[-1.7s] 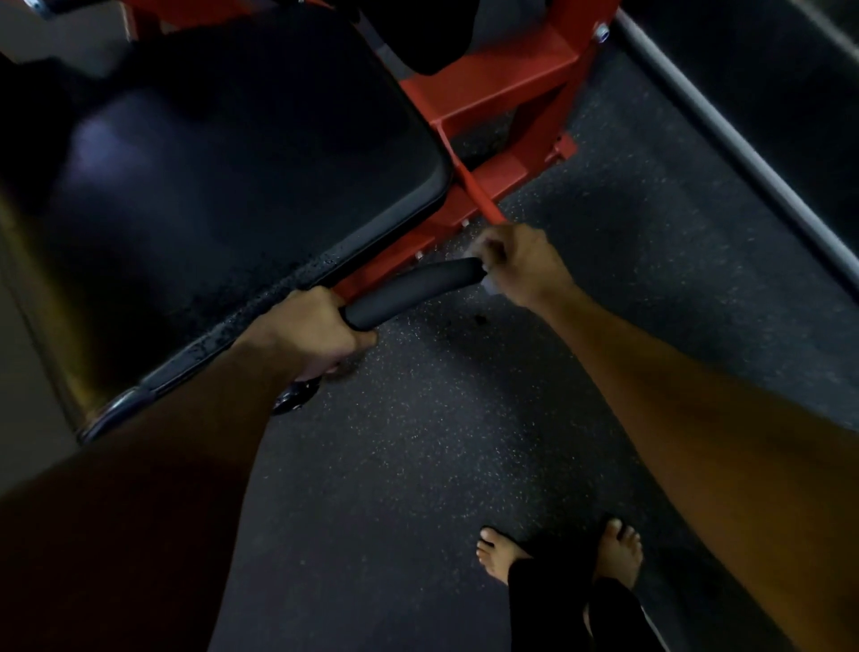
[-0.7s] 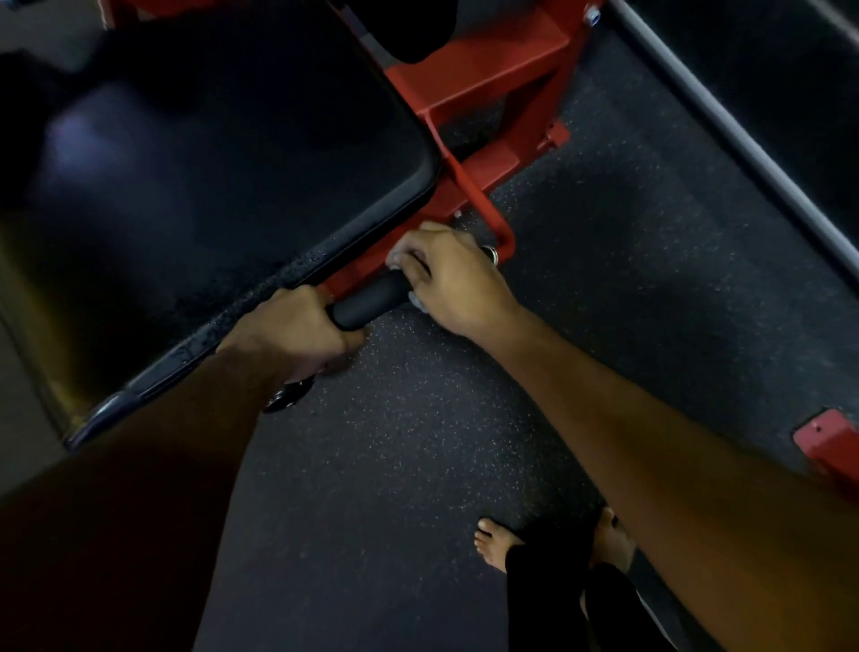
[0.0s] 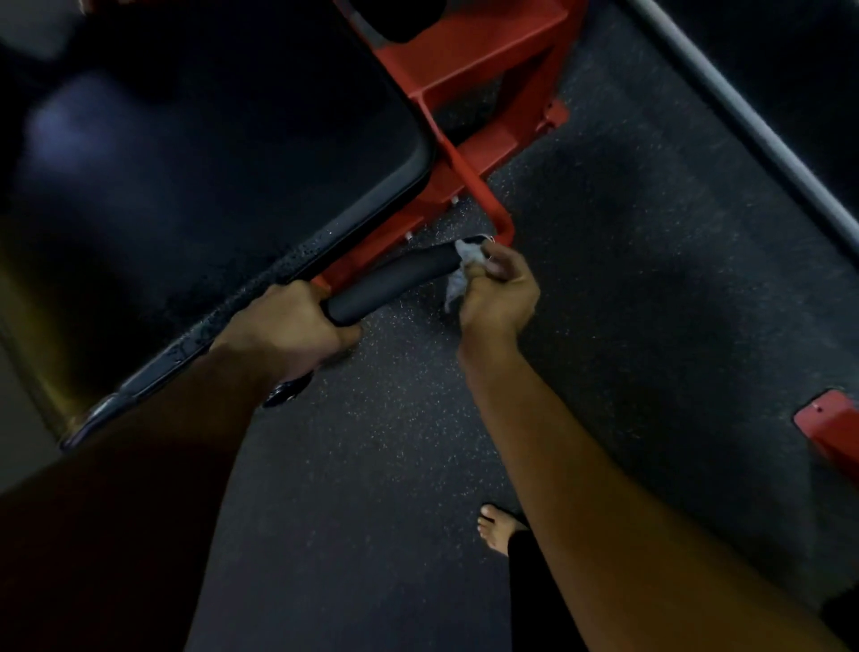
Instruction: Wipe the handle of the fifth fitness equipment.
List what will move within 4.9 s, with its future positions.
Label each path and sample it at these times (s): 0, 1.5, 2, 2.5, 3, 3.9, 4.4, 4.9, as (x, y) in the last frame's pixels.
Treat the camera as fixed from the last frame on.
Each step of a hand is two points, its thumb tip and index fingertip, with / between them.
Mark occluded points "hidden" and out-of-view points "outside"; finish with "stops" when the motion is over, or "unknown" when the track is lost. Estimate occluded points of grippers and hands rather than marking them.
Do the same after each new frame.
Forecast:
small grey wiping cloth: (464, 269) (449, 287) (458, 280) (451, 289) (435, 288) (455, 233) hidden hidden
right hand: (466, 266)/(475, 250) (460, 270)/(457, 259) (460, 277)/(460, 261) (452, 292)/(452, 276) (424, 300)/(426, 277) (463, 233)/(447, 239) unknown

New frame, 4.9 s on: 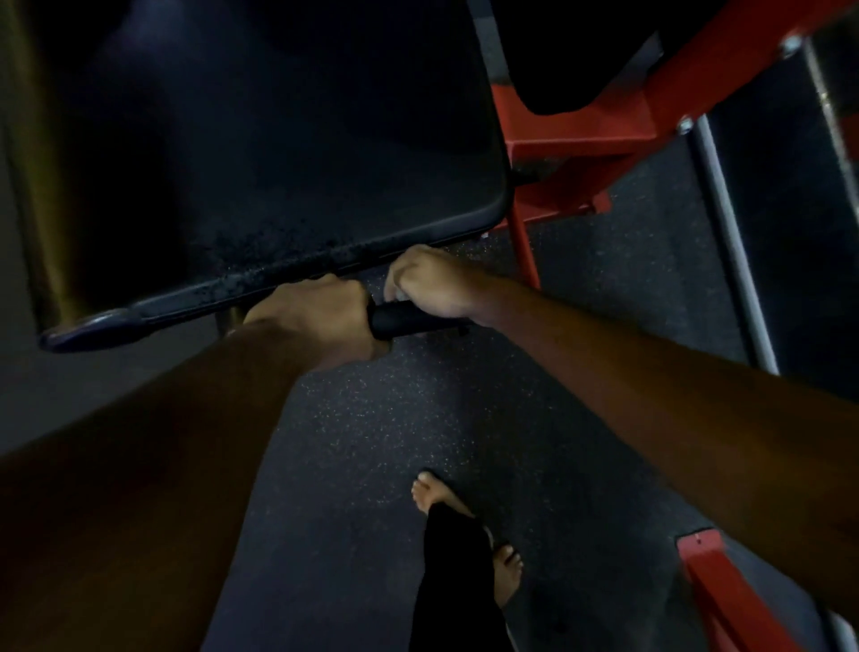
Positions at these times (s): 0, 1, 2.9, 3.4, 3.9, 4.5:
right hand: (400, 273)/(394, 287) (398, 293)/(393, 316) (449, 298)/(512, 340) (418, 333)/(467, 343) (439, 288)/(434, 305) (438, 302)/(405, 296)

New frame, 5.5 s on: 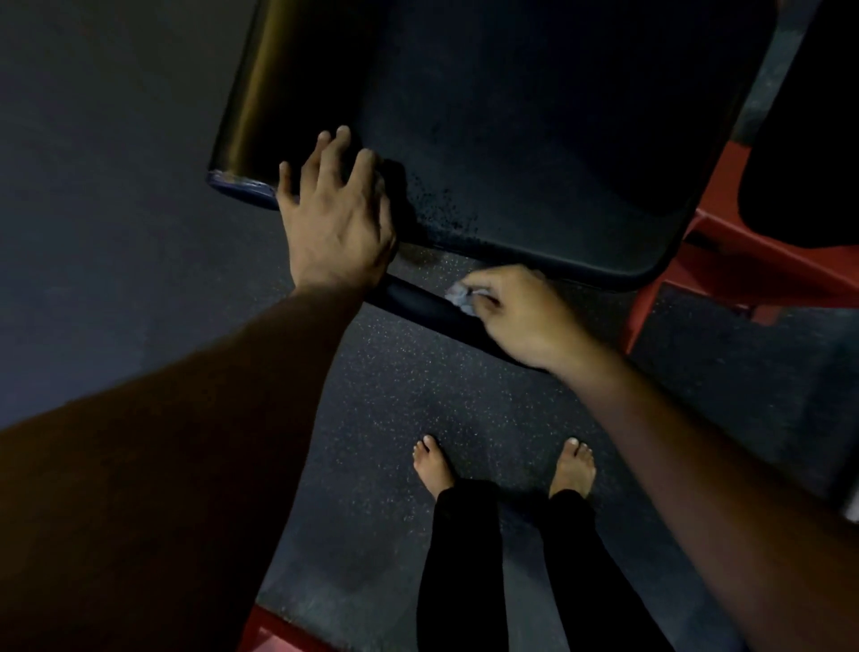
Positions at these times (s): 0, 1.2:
right hand: (476, 298)/(452, 299) (454, 291)/(450, 297)

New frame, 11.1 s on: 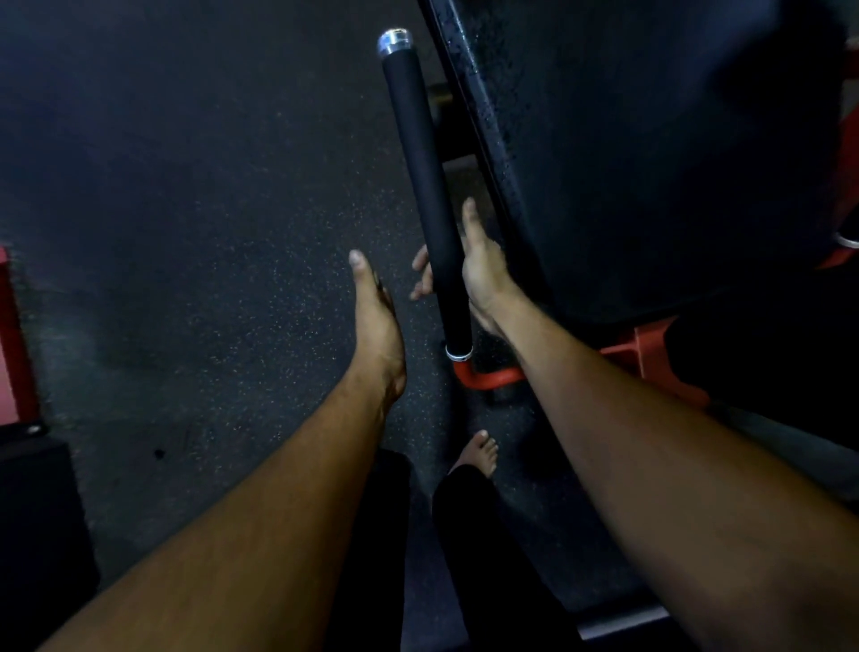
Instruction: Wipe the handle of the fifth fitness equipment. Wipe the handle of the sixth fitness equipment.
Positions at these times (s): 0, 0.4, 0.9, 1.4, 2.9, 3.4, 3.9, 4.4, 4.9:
left hand: (353, 262)/(358, 263) (396, 281)/(400, 291) (532, 248)/(515, 234) unknown
right hand: (467, 208)/(420, 275) (478, 297)/(454, 323) (515, 253)/(468, 234) unknown

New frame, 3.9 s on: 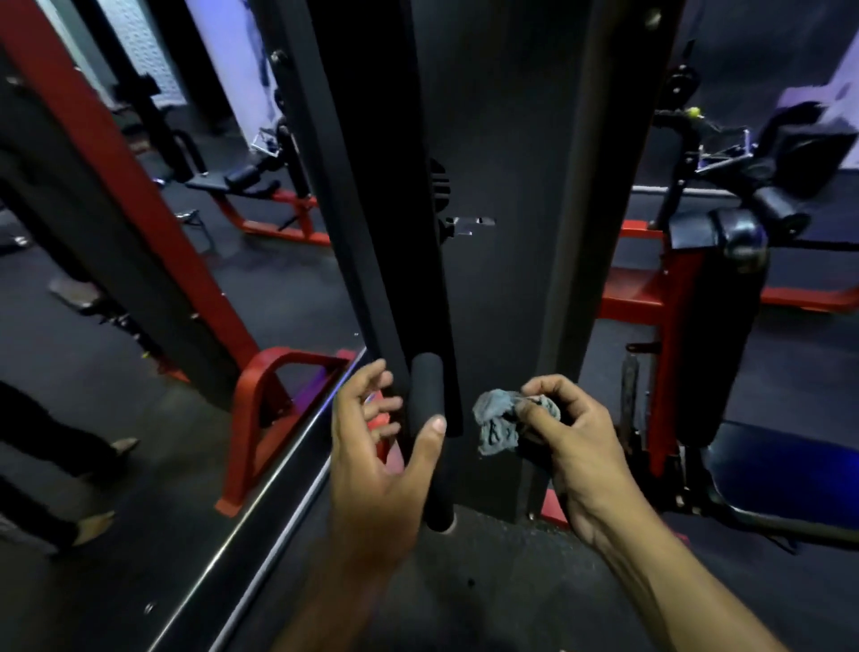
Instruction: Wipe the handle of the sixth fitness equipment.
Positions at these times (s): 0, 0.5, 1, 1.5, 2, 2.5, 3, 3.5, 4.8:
small grey wiping cloth: (505, 418) (513, 371) (473, 371) (439, 372) (448, 373) (458, 374) (467, 375) hidden (445, 356)
left hand: (436, 420)/(385, 362) (452, 358)/(396, 315) (427, 374)/(403, 320) (417, 371)/(386, 319) (414, 375)/(388, 317) (419, 375)/(409, 305) (439, 374)/(423, 307) (437, 370)/(432, 305) (428, 372)/(417, 309)
right hand: (514, 406)/(521, 400) (526, 373)/(521, 355) (445, 372)/(426, 363) (427, 365)/(423, 368) (422, 363)/(415, 367) (442, 323)/(426, 337) (458, 378)/(459, 382) (453, 377)/(418, 357) (454, 382)/(432, 359)

